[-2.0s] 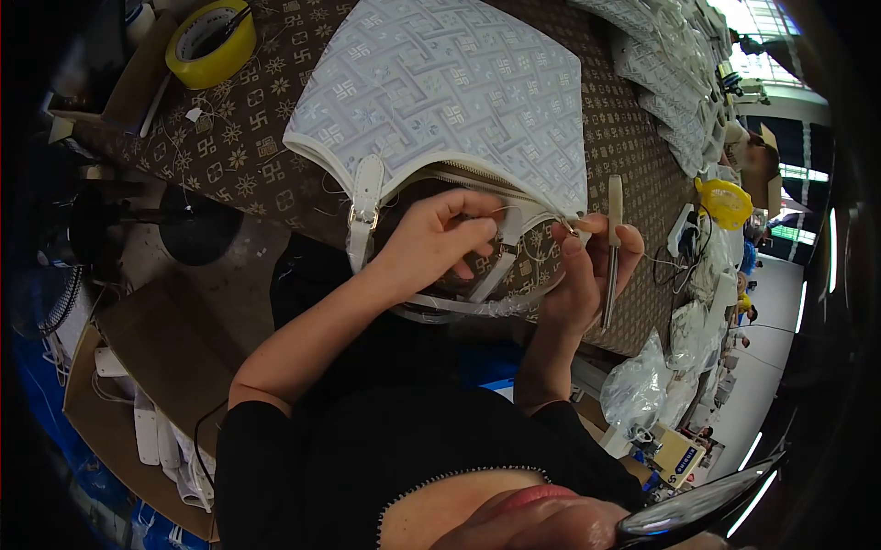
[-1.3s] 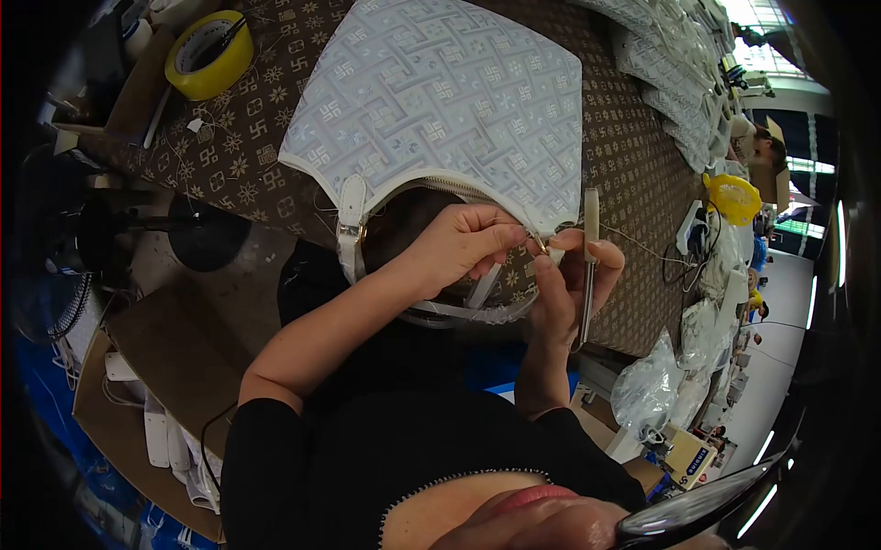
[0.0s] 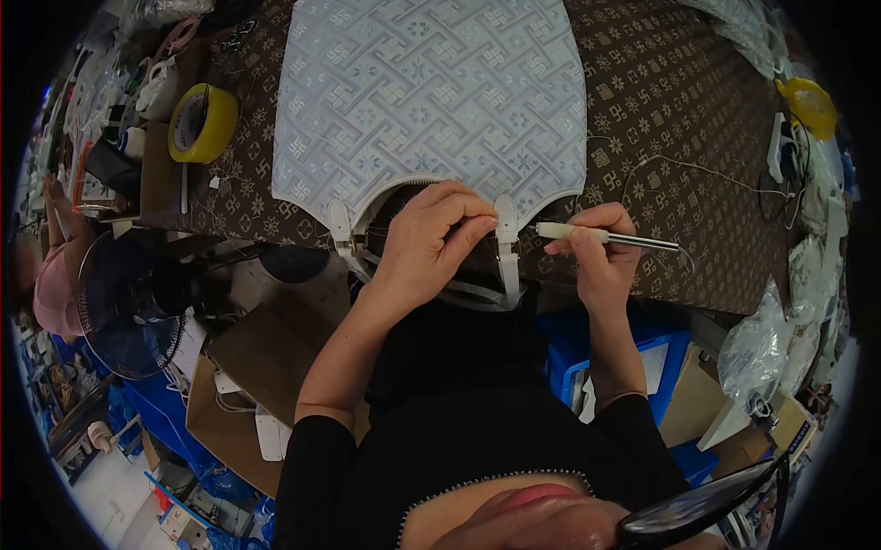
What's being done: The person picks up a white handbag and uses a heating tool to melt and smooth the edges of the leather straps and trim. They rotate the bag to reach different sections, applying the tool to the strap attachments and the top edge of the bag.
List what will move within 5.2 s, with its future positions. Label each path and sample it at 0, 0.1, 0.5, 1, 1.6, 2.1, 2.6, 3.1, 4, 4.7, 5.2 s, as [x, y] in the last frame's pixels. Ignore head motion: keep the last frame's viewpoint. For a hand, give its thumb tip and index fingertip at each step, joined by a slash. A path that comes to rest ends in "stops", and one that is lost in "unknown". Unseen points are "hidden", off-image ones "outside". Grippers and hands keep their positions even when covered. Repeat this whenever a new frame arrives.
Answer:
corded pen-shaped heating tool: [603, 236] [595, 237] [582, 230] [577, 229] [570, 230] [569, 230] [597, 211] [574, 205] [564, 211] stops
right hand: [570, 233]/[576, 217] [564, 226]/[565, 220] [552, 214]/[549, 220] [553, 219]/[547, 217] [537, 219]/[541, 220] [535, 219]/[538, 220] [567, 197]/[563, 198] [536, 206]/[536, 207] [520, 213]/[528, 211] stops

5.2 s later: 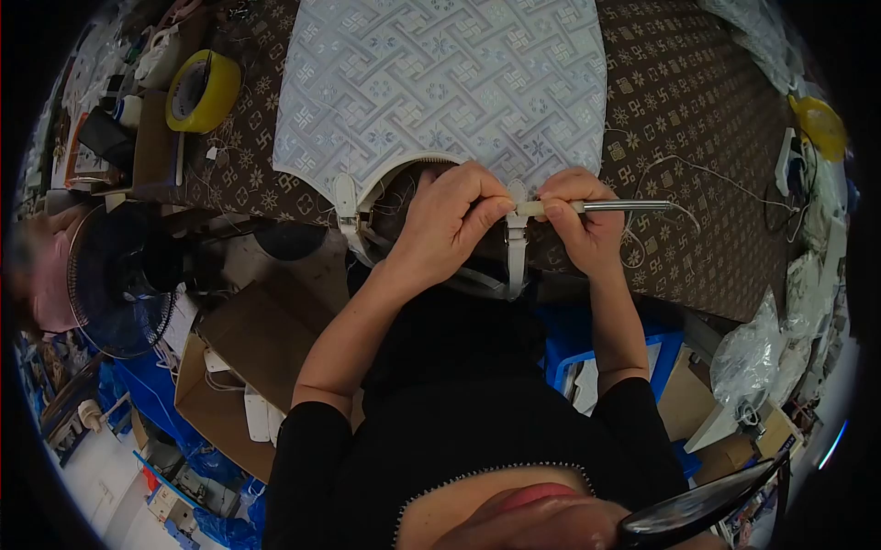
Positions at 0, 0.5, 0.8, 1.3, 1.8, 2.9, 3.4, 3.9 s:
white patterned handbag: [442, 85] [440, 85] [442, 84] [434, 83] [401, 83] [378, 84] [385, 87] [382, 97]
corded pen-shaped heating tool: [589, 206] [590, 206] [627, 184] [630, 180] [545, 135] [429, 66] [403, 105] [413, 155]
left hand: [509, 206]/[498, 203] [499, 194]/[492, 198] [470, 197]/[469, 192] [320, 221]/[290, 194] [349, 213]/[297, 185] [322, 224]/[317, 217] [336, 232]/[329, 219] [341, 234]/[334, 231]
right hand: [543, 204]/[552, 203] [549, 203]/[554, 203] [617, 178]/[594, 182] [627, 168]/[602, 180] [530, 122]/[501, 140] [417, 54]/[400, 78] [375, 110]/[369, 123] [381, 176]/[380, 173]

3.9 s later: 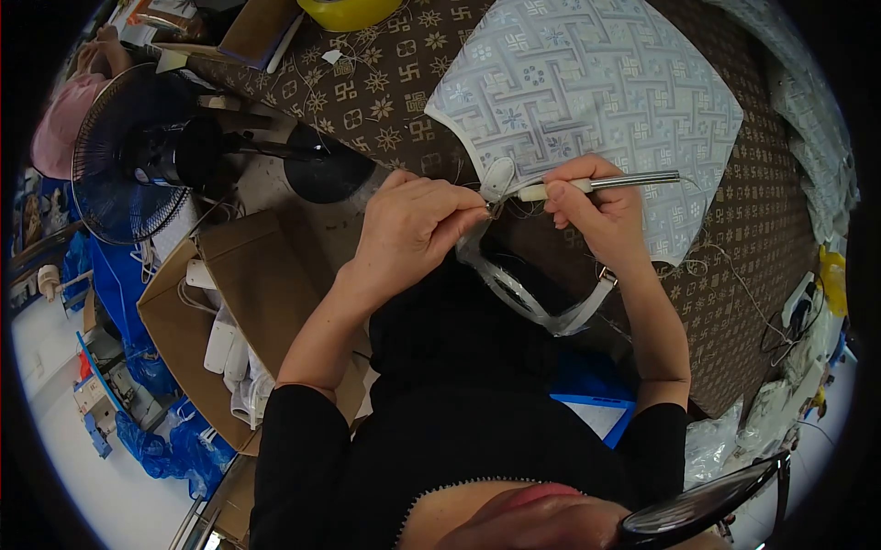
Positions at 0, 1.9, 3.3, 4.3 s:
corded pen-shaped heating tool: [595, 184] hidden [571, 158] [566, 162]

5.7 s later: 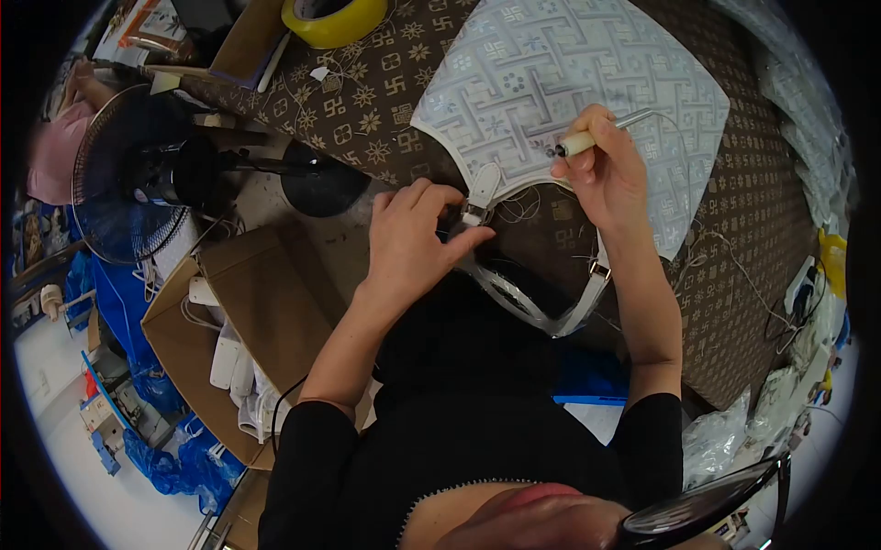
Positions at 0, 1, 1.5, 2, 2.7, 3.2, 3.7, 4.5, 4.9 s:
white patterned handbag: [578, 110] [632, 138] [649, 145] [692, 5] [636, 170] [627, 158] [627, 156] [630, 152] [646, 163]
corded pen-shaped heating tool: [603, 132] [763, 293] [770, 329] [806, 436] [815, 435] [792, 308] [741, 278] [693, 239] [803, 375]
left hand: [479, 230]/[455, 204] [557, 273]/[609, 227] [605, 255]/[648, 246] unknown
right hand: [597, 116]/[581, 133] [775, 285]/[773, 285] [780, 327]/[778, 329] [813, 439]/[812, 441] unknown

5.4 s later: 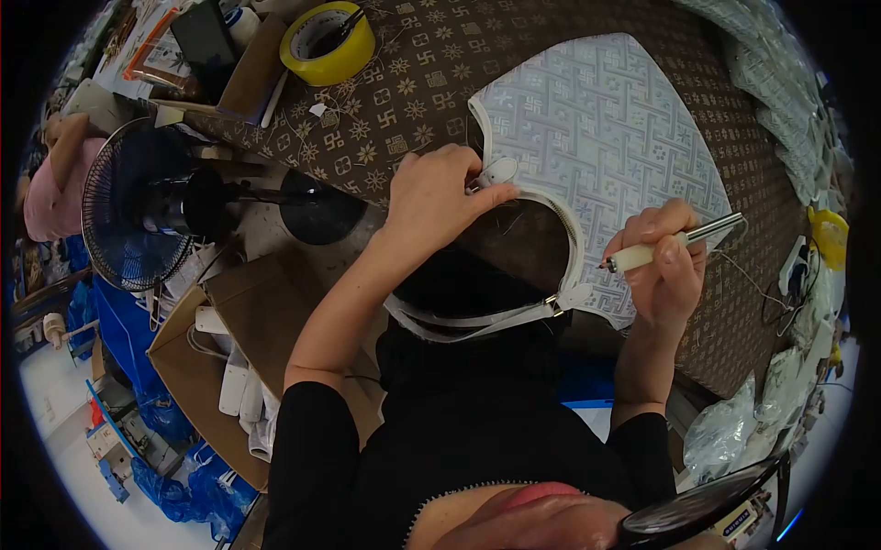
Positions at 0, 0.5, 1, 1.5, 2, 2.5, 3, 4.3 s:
white patterned handbag: [603, 168] [601, 155] [599, 153] [593, 152] [593, 151] [592, 151] [593, 152] [623, 172]
corded pen-shaped heating tool: [674, 242] [642, 175] [576, 157] [564, 165] [562, 166] [560, 167] [559, 168] [659, 198]
left hand: [501, 188]/[471, 183] [474, 173]/[471, 171] [469, 176]/[467, 172] [473, 175]/[469, 168] [474, 175]/[472, 169] [474, 176]/[472, 170] [475, 178]/[473, 170] [494, 196]/[487, 160]
right hand: [665, 241]/[647, 234] [616, 167]/[600, 172] [534, 155]/[530, 155] [527, 160]/[525, 161] [522, 163]/[522, 164] [520, 164]/[519, 165] [519, 166]/[519, 167] [652, 179]/[615, 168]

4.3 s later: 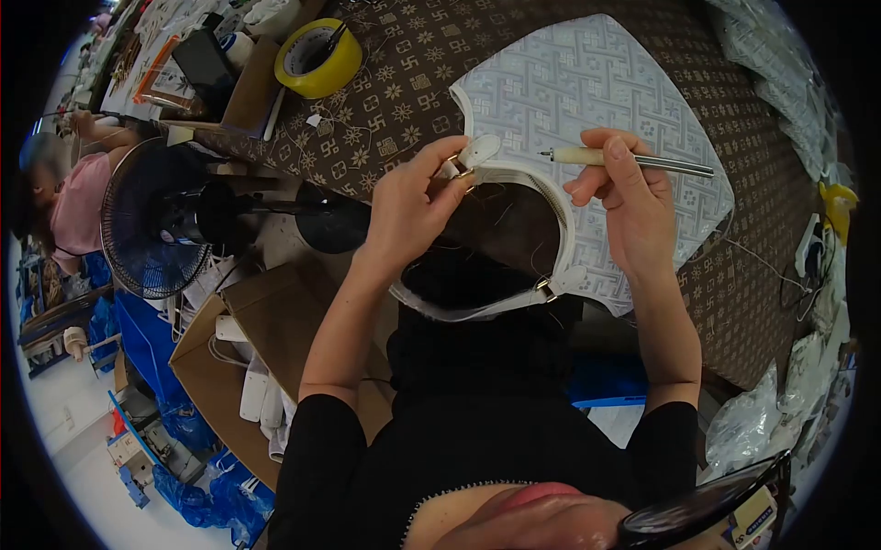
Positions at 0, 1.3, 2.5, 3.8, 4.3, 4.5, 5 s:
white patterned handbag: [599, 144] [623, 150] [618, 141] [628, 147] [642, 166] [634, 164] [621, 160]
corded pen-shaped heating tool: [630, 161] [677, 188] [677, 183] [720, 185] [720, 145] [664, 153] [599, 112]
left hand: [471, 182]/[462, 148] [507, 143]/[492, 110] [496, 128]/[494, 125] [488, 108]/[505, 89] [561, 125]/[557, 114] [555, 136]/[549, 126] [552, 110]/[530, 92]
right hand: [618, 141]/[581, 137] [686, 174]/[648, 153] [678, 167]/[647, 150] [726, 170]/[695, 141] [716, 120]/[682, 96] [651, 133]/[634, 110] [541, 121]/[569, 69]

